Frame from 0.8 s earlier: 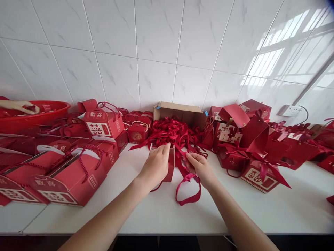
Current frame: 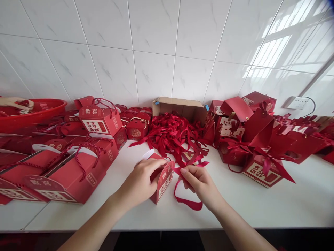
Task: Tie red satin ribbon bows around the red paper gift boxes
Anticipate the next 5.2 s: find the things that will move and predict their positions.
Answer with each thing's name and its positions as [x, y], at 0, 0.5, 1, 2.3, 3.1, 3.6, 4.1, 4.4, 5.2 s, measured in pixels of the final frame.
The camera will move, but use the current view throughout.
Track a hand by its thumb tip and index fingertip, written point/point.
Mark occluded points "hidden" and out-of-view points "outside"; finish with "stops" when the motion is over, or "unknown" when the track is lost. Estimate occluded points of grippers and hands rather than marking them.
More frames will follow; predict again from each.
red paper gift box with rope handles: [161, 180] [160, 181] [159, 181] [151, 185] [153, 189] [168, 196] stops
red satin ribbon: [185, 194] [182, 194] [180, 194] [168, 179] [171, 181] [171, 174] [172, 171] [168, 173] [165, 173]
left hand: [162, 173]/[171, 163] [164, 174]/[172, 164] [160, 171]/[170, 165] [152, 162]/[149, 159] [145, 164]/[150, 163] [137, 166]/[133, 172] [153, 163]/[147, 176] [138, 175]/[135, 181] [118, 158]/[122, 159]
right hand: [179, 168]/[184, 184] [174, 171]/[182, 187] [169, 167]/[177, 183] [156, 159]/[162, 170] [153, 161]/[154, 168] [163, 154]/[163, 157] [177, 174]/[182, 171] [187, 174]/[189, 181] [203, 168]/[203, 162]

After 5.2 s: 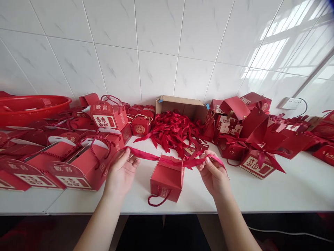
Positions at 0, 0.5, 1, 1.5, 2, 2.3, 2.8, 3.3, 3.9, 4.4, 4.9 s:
red satin ribbon: [172, 162] [175, 164] [177, 162] [184, 128] [178, 145] [179, 144] [178, 143] [178, 161] stops
left hand: [131, 148]/[133, 150] [136, 139]/[133, 139] [150, 133]/[149, 135] [183, 125]/[182, 132] [181, 134]/[179, 147] [181, 140]/[182, 152] [168, 152]/[170, 139] [141, 175]/[139, 170] [169, 164]/[164, 170] [173, 159]/[165, 160] [160, 153]/[148, 162]
right hand: [206, 157]/[205, 153] [222, 139]/[219, 141] [225, 131]/[217, 131] [191, 123]/[189, 130] [193, 141]/[181, 140] [196, 141]/[182, 138] [201, 146]/[192, 138] [218, 165]/[215, 158] [193, 166]/[199, 174] [196, 157]/[199, 158] [193, 163]/[198, 165]

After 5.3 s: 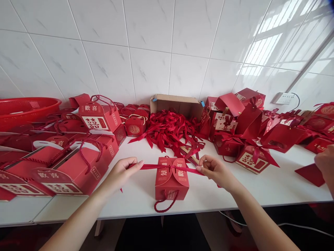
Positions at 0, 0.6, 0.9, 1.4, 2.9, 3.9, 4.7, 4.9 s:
red satin ribbon: [172, 167] [171, 166] [171, 167] [172, 166] [173, 169] [167, 165] [167, 156] [169, 156]
left hand: [143, 162]/[129, 171] [165, 166]/[168, 160] [167, 167]/[166, 159] [168, 168]/[159, 161] [163, 162]/[160, 163] [157, 162]/[149, 177] [169, 162]/[166, 165] [169, 167]/[167, 165]
right hand: [195, 167]/[201, 169] [175, 181]/[171, 159] [176, 180]/[172, 164] [180, 172]/[181, 156] [192, 165]/[191, 170] [172, 165]/[172, 168] [171, 160]/[171, 170] [171, 159]/[176, 159]

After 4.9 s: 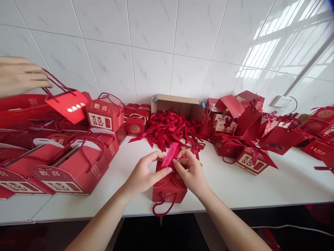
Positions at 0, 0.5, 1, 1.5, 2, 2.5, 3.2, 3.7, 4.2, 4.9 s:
red paper gift box with rope handles: [170, 183] [170, 183] [167, 185] [167, 185] [165, 187] stops
red satin ribbon: [171, 156] [168, 159] [167, 158] [171, 161] [173, 169] [171, 170] [172, 175] [170, 179] [171, 174] [171, 173]
left hand: [170, 167]/[168, 165] [169, 164]/[167, 161] [166, 161]/[163, 156] [166, 164]/[165, 166] [166, 167]/[165, 171] [163, 171]/[162, 174] [160, 168]/[162, 170] [157, 167]/[159, 169] [163, 168]/[162, 172] [162, 167]/[158, 170]
right hand: [172, 159]/[178, 160] [172, 167]/[169, 168] [171, 164]/[170, 175] [173, 166]/[169, 173] [178, 168]/[171, 169] [177, 168]/[178, 171] [171, 165]/[172, 162] [180, 173]/[165, 169] [172, 164]/[175, 164] [181, 174]/[164, 180]

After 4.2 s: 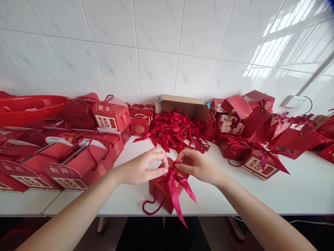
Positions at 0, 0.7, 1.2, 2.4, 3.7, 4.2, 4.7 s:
red paper gift box with rope handles: [166, 188] [166, 187] [166, 187] [167, 189] [169, 186] [207, 181] [254, 171]
red satin ribbon: [174, 175] [174, 174] [174, 170] [176, 171] [177, 172] [213, 169] [264, 163]
left hand: [167, 169]/[165, 173] [166, 168]/[162, 170] [170, 165]/[162, 170] [174, 172]/[166, 179] [153, 161]/[158, 159] [162, 185]/[168, 177] [171, 177]/[170, 164]
right hand: [175, 165]/[178, 165] [185, 175]/[167, 182] [180, 173]/[170, 182] [183, 158]/[192, 154] [204, 171]/[200, 153] [208, 193]/[233, 172] [245, 176]/[292, 179]

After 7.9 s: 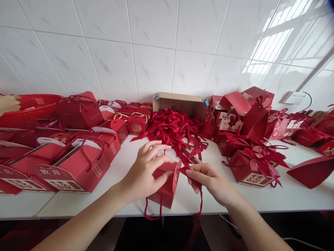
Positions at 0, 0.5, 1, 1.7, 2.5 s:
red satin ribbon: [200, 195] [199, 195] [197, 194] [195, 194] [192, 195]
right hand: [184, 170]/[192, 187] [183, 171]/[190, 187] [182, 170]/[189, 187] [180, 171]/[188, 189] [178, 170]/[184, 188]

